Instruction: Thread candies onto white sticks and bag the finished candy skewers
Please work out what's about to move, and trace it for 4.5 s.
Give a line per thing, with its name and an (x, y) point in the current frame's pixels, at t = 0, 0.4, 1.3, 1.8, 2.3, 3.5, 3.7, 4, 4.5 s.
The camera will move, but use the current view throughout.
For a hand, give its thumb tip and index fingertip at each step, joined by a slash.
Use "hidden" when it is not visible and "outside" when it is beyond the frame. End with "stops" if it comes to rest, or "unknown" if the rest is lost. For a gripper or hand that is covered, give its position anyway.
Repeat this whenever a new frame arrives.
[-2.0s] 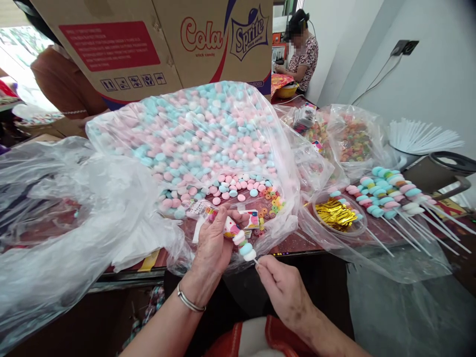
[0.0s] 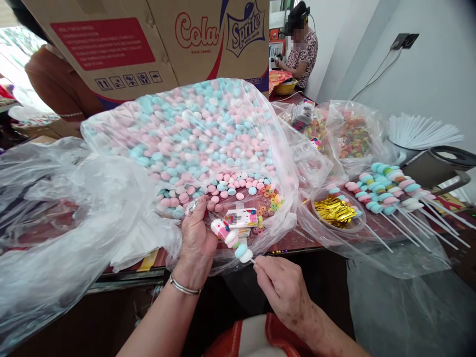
candy skewer with white bottom marshmallow: (233, 241) (228, 241) (233, 240) (241, 231) (243, 224) (228, 221) (229, 215) (225, 221) (226, 223)
clear printed candy sleeve: (206, 217) (208, 216) (217, 211) (220, 214) (225, 203) (218, 212) (223, 206) (215, 214) (216, 217)
left hand: (208, 197)/(208, 199) (214, 199)/(216, 203) (227, 205)/(228, 209) (230, 208)/(235, 212) (239, 207)/(248, 215) (230, 199)/(230, 207) (242, 207)/(242, 215) (209, 201)/(224, 199) (216, 194)/(215, 205)
right hand: (261, 266)/(255, 277) (249, 269)/(247, 282) (248, 262)/(247, 277) (266, 251)/(259, 254) (259, 247)/(254, 258) (258, 248)/(251, 251) (256, 247)/(250, 253) (259, 245)/(255, 256) (260, 248)/(255, 250)

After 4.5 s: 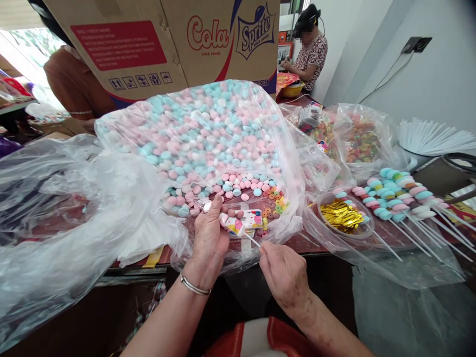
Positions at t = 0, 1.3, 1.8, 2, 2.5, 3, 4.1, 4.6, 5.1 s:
candy skewer with white bottom marshmallow: (231, 223) (236, 223) (236, 227) (235, 226) (234, 227) (235, 213) (259, 200) (251, 207) (260, 211)
clear printed candy sleeve: (222, 217) (223, 214) (226, 220) (222, 217) (222, 219) (230, 206) (255, 193) (252, 199) (263, 204)
left hand: (222, 194)/(221, 205) (228, 196)/(229, 201) (222, 196)/(227, 204) (219, 198)/(222, 203) (222, 199)/(224, 207) (254, 219)/(252, 225) (266, 233)/(272, 242) (260, 227)/(260, 239) (268, 250)/(269, 247)
right hand: (265, 250)/(260, 251) (266, 247)/(262, 253) (265, 248)/(265, 259) (265, 251)/(267, 262) (266, 251)/(263, 262) (254, 244)/(250, 251) (273, 222)/(270, 234) (265, 242)/(254, 238) (281, 247)/(275, 243)

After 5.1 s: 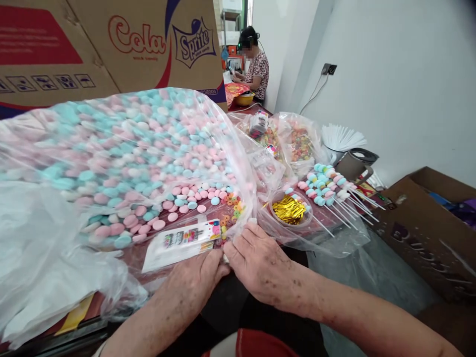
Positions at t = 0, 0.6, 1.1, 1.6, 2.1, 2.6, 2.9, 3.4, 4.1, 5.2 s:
candy skewer with white bottom marshmallow: (211, 227) (224, 229) (222, 226) (240, 227) (222, 223) (220, 218) (237, 224) hidden hidden (220, 211)
clear printed candy sleeve: (214, 219) (229, 222) (226, 218) (245, 219) (225, 214) (222, 209) (242, 220) hidden hidden (225, 207)
gold twist tie: hidden hidden hidden hidden (223, 242) (219, 237) (220, 240) (221, 246) (218, 238) (205, 231)
left hand: (223, 267)/(223, 263) (209, 246)/(203, 265) (213, 244)/(212, 262) (232, 241)/(229, 258) (217, 241)/(214, 249) (218, 235)/(213, 245) (225, 243)/(220, 261) (218, 258)/(217, 275) (216, 250)/(217, 263) (201, 241)/(213, 241)
right hand: (234, 260)/(230, 257) (286, 207)/(281, 209) (286, 198)/(280, 200) (240, 234)/(234, 239) (233, 245)/(227, 248) (227, 244)/(221, 251) (229, 254)/(220, 248) (228, 266)/(226, 264) (226, 246)/(228, 252) (221, 227)/(220, 235)

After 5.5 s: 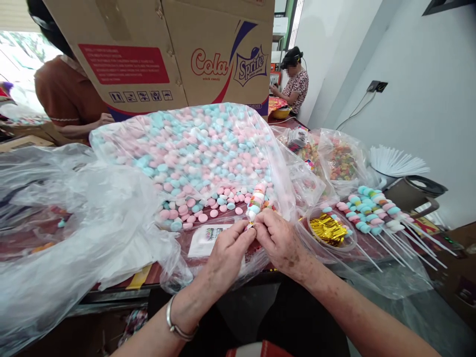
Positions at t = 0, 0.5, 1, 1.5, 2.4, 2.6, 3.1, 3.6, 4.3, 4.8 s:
candy skewer with white bottom marshmallow: (255, 205) (241, 221) (221, 225) (212, 242) (194, 255) (114, 309) hidden hidden hidden hidden
clear printed candy sleeve: (257, 199) (240, 218) (221, 216) (213, 233) (189, 243) (117, 300) hidden hidden hidden hidden
gold twist tie: (251, 225) (244, 215) (223, 242) (211, 263) (201, 280) hidden hidden hidden hidden hidden
clear printed candy sleeve: hidden hidden hidden hidden (223, 238) (223, 238) (225, 235) (233, 232) (260, 254) (287, 259)
left hand: (254, 226)/(261, 233) (209, 226)/(241, 265) (197, 210)/(231, 238) (208, 218)/(221, 226) (202, 242)/(198, 236) (160, 285)/(159, 274) (217, 239)/(214, 244) (228, 231)/(224, 237) (258, 255)/(251, 266) (272, 257)/(268, 269)
right hand: (259, 223)/(257, 232) (248, 222)/(248, 233) (234, 236)/(232, 245) (223, 259)/(218, 269) (205, 289)/(207, 303) (195, 331)/(199, 336) (211, 335)/(214, 349) (239, 299)/(237, 312) (270, 250)/(264, 253) (322, 245)/(314, 256)

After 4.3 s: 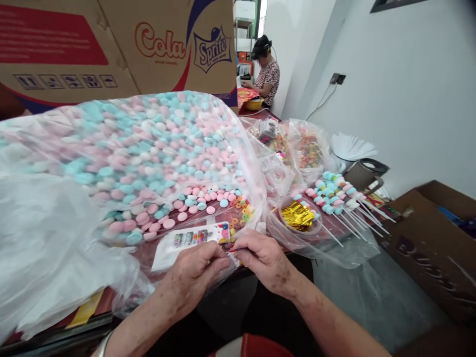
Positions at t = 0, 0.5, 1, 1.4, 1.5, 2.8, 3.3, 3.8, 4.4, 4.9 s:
clear printed candy sleeve: (219, 263) (250, 261) (247, 259) (231, 265) (228, 266) (203, 319) (210, 352) outside outside (185, 355)
pink, blue and orange candy skewer: (311, 209) (311, 209) (311, 209) (332, 199) (314, 213) (253, 266) (246, 283) (238, 293) (226, 312) (223, 313)
left hand: (226, 259)/(220, 272) (241, 259)/(238, 271) (237, 257)/(238, 267) (226, 259)/(228, 266) (225, 261)/(227, 266) (243, 293)/(239, 292) (247, 307)/(241, 298) (227, 312)/(225, 320) (206, 300)/(210, 316) (221, 353)/(209, 341)
right hand: (237, 252)/(232, 257) (285, 239)/(281, 251) (323, 222)/(320, 227) (351, 224)/(344, 217) (344, 231)/(337, 223) (288, 248)/(281, 252) (269, 262)/(272, 263) (260, 265)/(267, 268) (249, 280)/(258, 284) (250, 283)/(256, 287)

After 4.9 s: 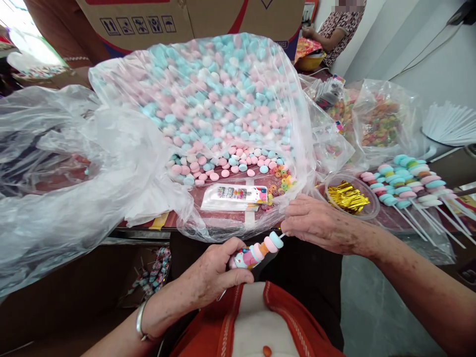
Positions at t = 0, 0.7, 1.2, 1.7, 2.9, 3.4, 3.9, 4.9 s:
clear printed candy sleeve: (233, 266) (233, 243) (242, 239) (247, 250) (247, 259) (247, 259) (250, 258) (253, 248)
pink, blue and orange candy skewer: (259, 251) (259, 233) (257, 234) (262, 234) (264, 242) stops
left hand: (254, 277)/(244, 267) (252, 250)/(246, 236) (258, 250)/(252, 234) (273, 254)/(266, 239) (279, 264)/(268, 243) (277, 269)/(265, 252) (281, 265)/(269, 248) (271, 260)/(265, 240)
right hand: (289, 235)/(292, 242) (294, 224)/(294, 229) (286, 222)/(288, 228) (278, 219)/(281, 222) (279, 230)/(283, 235) (280, 228)/(282, 231) (276, 236)/(283, 243) (276, 239)/(283, 243)

